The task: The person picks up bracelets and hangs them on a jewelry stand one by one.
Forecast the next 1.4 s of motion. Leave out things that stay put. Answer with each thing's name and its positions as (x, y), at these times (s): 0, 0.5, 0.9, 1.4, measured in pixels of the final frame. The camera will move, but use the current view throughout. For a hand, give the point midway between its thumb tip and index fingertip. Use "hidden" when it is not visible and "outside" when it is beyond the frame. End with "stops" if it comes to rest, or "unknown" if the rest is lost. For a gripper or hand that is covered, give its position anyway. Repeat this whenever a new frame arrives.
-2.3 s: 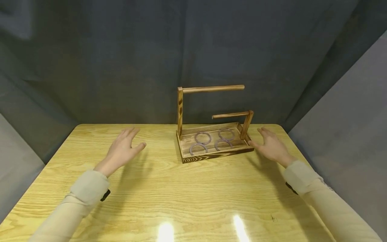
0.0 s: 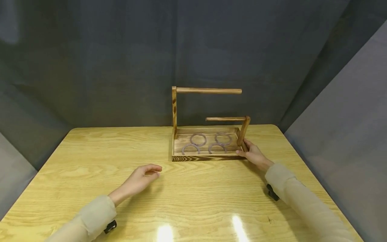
left hand: (168, 169) (179, 150) (184, 145) (185, 145)

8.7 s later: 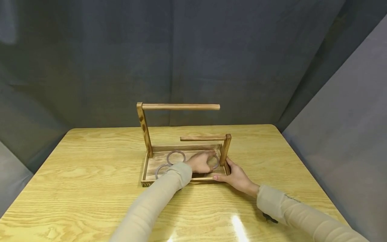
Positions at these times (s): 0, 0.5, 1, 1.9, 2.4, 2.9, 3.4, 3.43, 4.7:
pale purple bracelet: (212, 161) (212, 158) (208, 159) (205, 163) (192, 167) (179, 165) (169, 156) (169, 155) (180, 140)
left hand: (220, 159) (220, 155) (218, 160) (216, 161) (203, 166) (189, 164) (179, 152) (179, 151) (190, 138)

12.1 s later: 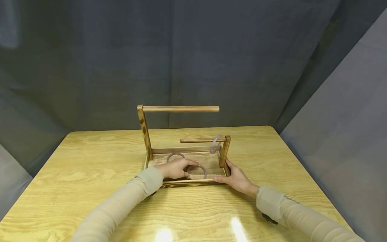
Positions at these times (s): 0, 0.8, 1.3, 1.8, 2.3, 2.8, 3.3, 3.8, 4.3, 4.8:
pale purple bracelet: (197, 173) (198, 167) (198, 165) (199, 164) (200, 164) (200, 165) (201, 164) (196, 161) (194, 162) (189, 161)
left hand: (201, 169) (202, 164) (203, 162) (206, 161) (208, 161) (209, 163) (209, 161) (206, 159) (205, 161) (200, 158)

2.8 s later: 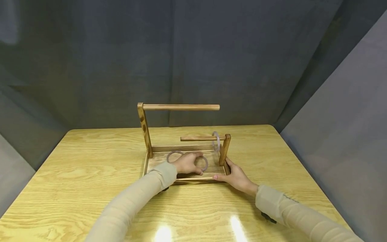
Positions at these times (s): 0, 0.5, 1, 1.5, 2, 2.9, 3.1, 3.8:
pale purple bracelet: (200, 163) (201, 162) (196, 160) (194, 160) (189, 159) (178, 151) (176, 150) (176, 141)
left hand: (209, 161) (209, 159) (206, 157) (205, 160) (200, 157) (186, 149) (184, 148) (184, 139)

